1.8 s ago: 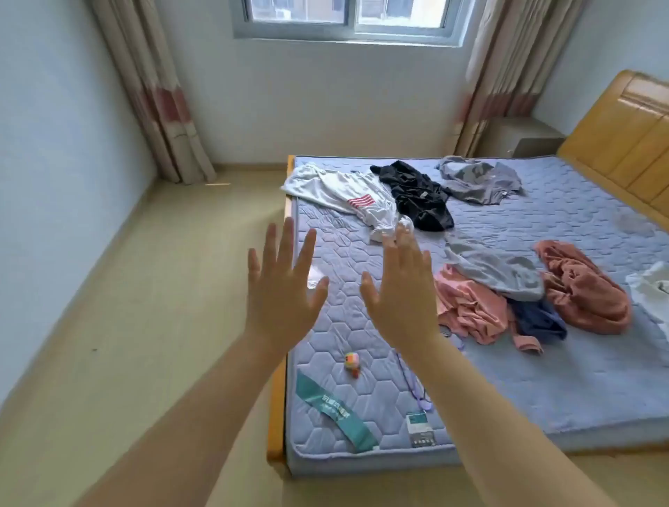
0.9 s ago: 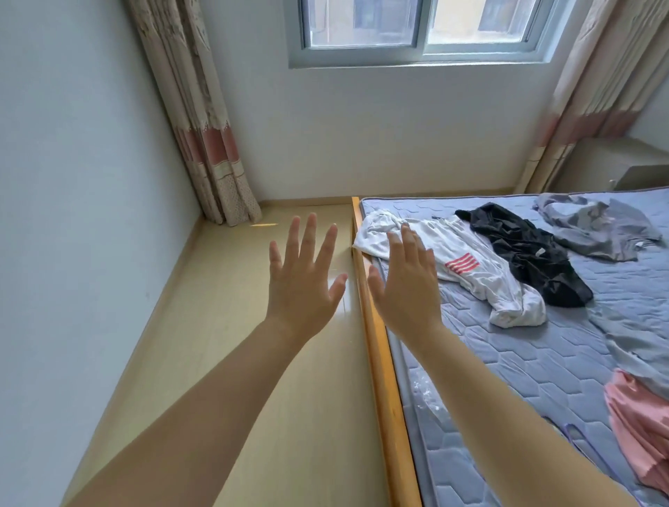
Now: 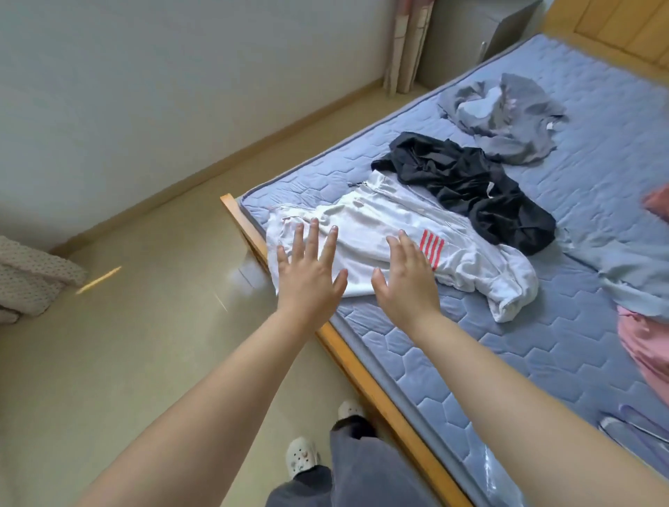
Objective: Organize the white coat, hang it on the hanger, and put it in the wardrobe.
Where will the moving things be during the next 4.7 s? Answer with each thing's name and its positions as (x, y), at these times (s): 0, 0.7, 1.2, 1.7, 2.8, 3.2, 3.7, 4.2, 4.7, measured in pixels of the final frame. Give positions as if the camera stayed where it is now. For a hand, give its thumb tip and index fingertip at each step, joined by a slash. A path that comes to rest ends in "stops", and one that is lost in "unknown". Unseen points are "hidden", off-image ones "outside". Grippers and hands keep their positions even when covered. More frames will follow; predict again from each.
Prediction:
white hooded coat with red stripes: (397, 238) (397, 238) (398, 246) (404, 256) (411, 259) (430, 358) outside outside hidden
left hand: (345, 264)/(332, 222) (414, 274)/(412, 239) (392, 264)/(409, 243) (399, 260)/(406, 243) (421, 262)/(421, 249) (434, 327)/(426, 301) outside unknown
right hand: (376, 266)/(391, 234) (427, 271)/(443, 235) (431, 259)/(423, 247) (434, 261)/(442, 234) (438, 257)/(436, 241) (458, 328)/(460, 305) outside unknown

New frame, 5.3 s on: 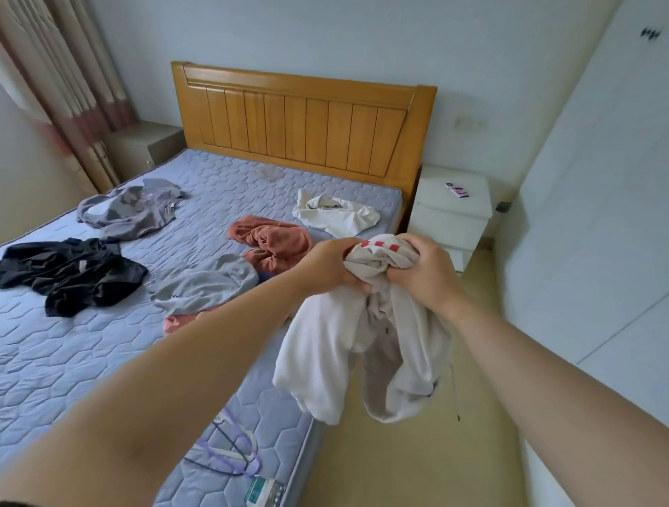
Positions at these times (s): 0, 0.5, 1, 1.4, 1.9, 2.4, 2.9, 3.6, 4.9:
white hooded coat with red stripes: (364, 324) (414, 227) (336, 193) (325, 213) (322, 239) (319, 237) (326, 227) (327, 242) (359, 225)
left hand: (370, 289)/(369, 254) (408, 201)/(397, 194) (339, 155)/(322, 158) (328, 199)/(319, 197) (319, 234)/(309, 238) (305, 230)/(307, 228) (309, 222)/(294, 222) (330, 249)/(330, 245) (404, 232)/(403, 233)
right hand: (385, 272)/(387, 243) (415, 194)/(411, 179) (334, 155)/(326, 147) (344, 192)/(331, 181) (335, 227)/(334, 222) (326, 219)/(324, 221) (343, 204)/(345, 197) (320, 226)/(319, 226) (417, 218)/(410, 217)

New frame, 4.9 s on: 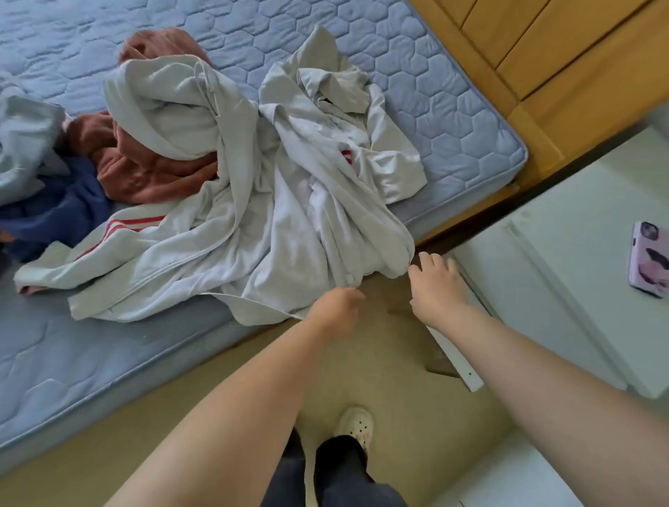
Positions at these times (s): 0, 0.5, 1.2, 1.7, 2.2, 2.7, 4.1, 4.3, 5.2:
white hooded coat with red stripes: (267, 214) (243, 209) (204, 197) (221, 140) (220, 125) (244, 114) (261, 153) (259, 160) (238, 158)
left hand: (351, 302)/(362, 293) (189, 260)/(202, 245) (147, 110)/(99, 108) (178, 67)/(176, 55) (156, 29)/(154, 7) outside/(171, 1) (178, 149)/(186, 146) (165, 202)/(175, 201) (209, 230)/(220, 226)
right hand: (420, 289)/(412, 270) (276, 245)/(274, 232) (215, 151)/(236, 131) (273, 45)/(276, 37) (232, 77)/(230, 66) outside (255, 138)/(260, 139) (226, 178)/(227, 180) (229, 137)/(229, 154)

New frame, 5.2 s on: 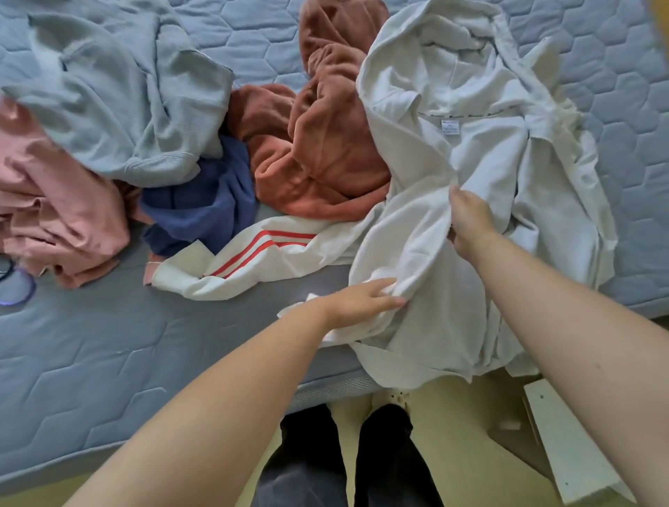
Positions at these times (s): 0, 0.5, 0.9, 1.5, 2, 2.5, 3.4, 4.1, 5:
white hooded coat with red stripes: (455, 220) (458, 237) (460, 284) (462, 289) (445, 302) (451, 312) (461, 272) (495, 268) (446, 252)
left hand: (400, 302)/(397, 286) (341, 337)/(331, 311) (334, 351)/(323, 349) (358, 394)/(341, 363) (284, 378)/(277, 348) (344, 428)/(373, 402) (502, 371)/(517, 335) (521, 352)/(511, 333) (499, 279)/(495, 284)
right hand: (446, 185)/(433, 202) (388, 381)/(390, 367) (409, 464)/(390, 440) (416, 386)/(438, 368) (434, 404)/(434, 399) (427, 430)/(428, 413) (581, 377)/(583, 362) outside (530, 306)/(533, 299)

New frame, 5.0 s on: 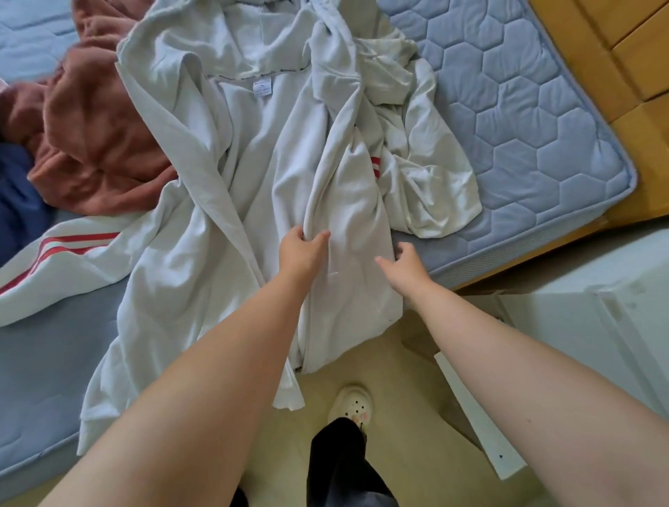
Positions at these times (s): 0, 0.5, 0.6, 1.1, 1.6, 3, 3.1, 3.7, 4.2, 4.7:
white hooded coat with red stripes: (261, 214) (278, 216) (277, 213) (279, 192) (257, 190) (276, 199) (274, 199) (273, 199) (278, 200) (241, 190)
left hand: (325, 231)/(323, 238) (282, 230)/(284, 217) (294, 199)/(293, 182) (265, 130)/(265, 144) (331, 187)/(312, 144) (359, 235)/(360, 205) (353, 232)/(357, 200) (179, 90)/(125, 57) (198, 80)/(203, 58) outside
right hand: (376, 255)/(388, 247) (401, 218)/(399, 226) (404, 193)/(400, 195) (360, 144)/(368, 152) (358, 183)/(353, 177) (505, 179)/(503, 169) (475, 173)/(472, 159) (271, 140)/(262, 121) (313, 120)/(315, 122) (220, 4)/outside

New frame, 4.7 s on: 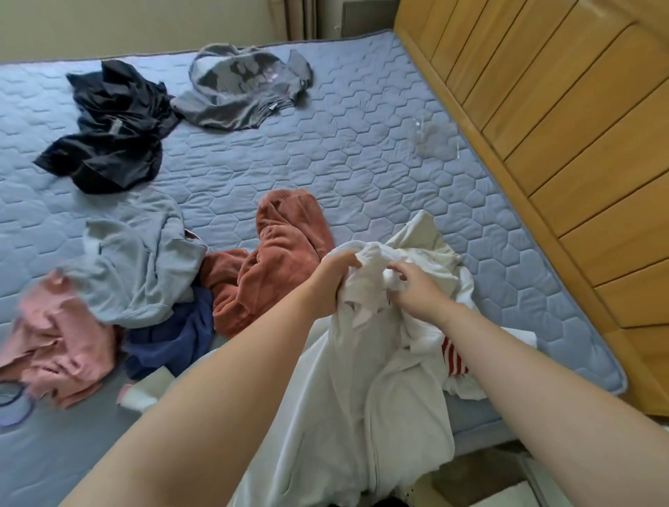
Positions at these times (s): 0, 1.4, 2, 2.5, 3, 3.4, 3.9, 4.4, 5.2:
white hooded coat with red stripes: (366, 371) outside outside outside (65, 484) (92, 464) (18, 453) (18, 453) (136, 431)
light purple wire hanger: hidden outside outside outside outside outside outside outside (81, 383)
right hand: (385, 292)/(377, 269) outside unknown

